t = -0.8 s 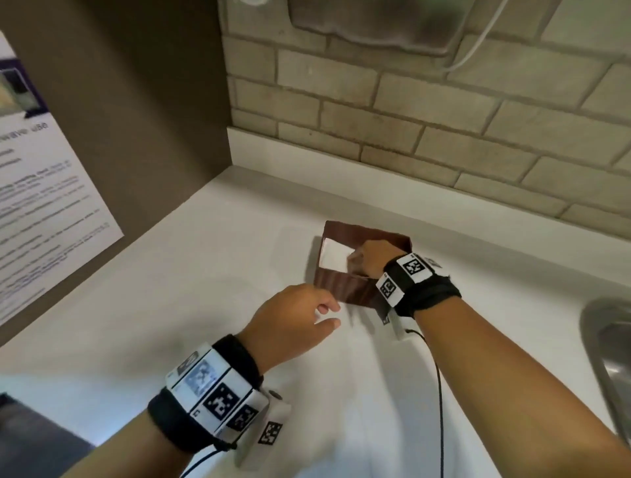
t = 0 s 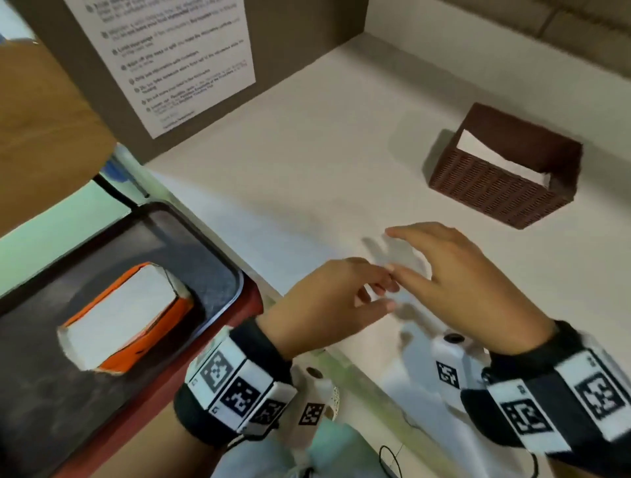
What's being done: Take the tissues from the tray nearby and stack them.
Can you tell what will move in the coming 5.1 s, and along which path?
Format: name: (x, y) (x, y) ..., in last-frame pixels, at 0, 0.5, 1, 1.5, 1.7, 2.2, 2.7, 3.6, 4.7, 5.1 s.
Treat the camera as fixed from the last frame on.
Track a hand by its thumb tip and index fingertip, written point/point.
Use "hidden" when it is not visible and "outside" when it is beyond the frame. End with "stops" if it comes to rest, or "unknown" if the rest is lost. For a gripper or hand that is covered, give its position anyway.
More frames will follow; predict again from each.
stack of white tissues: (122, 315) (122, 315) (122, 315) (122, 315) (122, 315) (122, 315) (129, 312) (118, 312) (93, 304) (64, 304)
orange tissue package: (126, 321) (126, 321) (126, 321) (126, 321) (126, 321) (126, 321) (140, 314) (142, 313) (147, 313) (141, 303)
left hand: (401, 298)/(403, 288) outside outside outside outside (62, 376)/(63, 372) (89, 353)/(78, 348) (108, 344)/(79, 344) (110, 346)/(81, 346) (53, 323)/(107, 305)
right hand: (390, 262)/(382, 224) (170, 366)/(165, 326) (103, 329)/(102, 316) (91, 353)/(106, 312) (98, 349)/(108, 306) (111, 339)/(116, 304) (113, 345)/(123, 317) (113, 331)/(121, 311) (101, 314)/(109, 291) (70, 317)/(75, 280)

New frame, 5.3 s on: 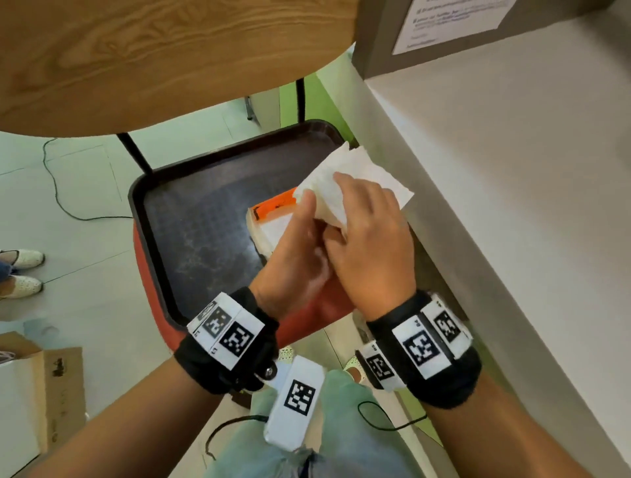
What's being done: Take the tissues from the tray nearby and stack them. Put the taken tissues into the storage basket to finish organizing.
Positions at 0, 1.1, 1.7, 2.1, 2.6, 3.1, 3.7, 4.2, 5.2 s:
stack of white tissues: (350, 187) outside outside outside outside outside outside outside outside
left hand: (316, 186)/(370, 190) outside outside outside outside outside outside outside outside
right hand: (327, 231)/(335, 181) outside outside outside outside outside outside outside outside

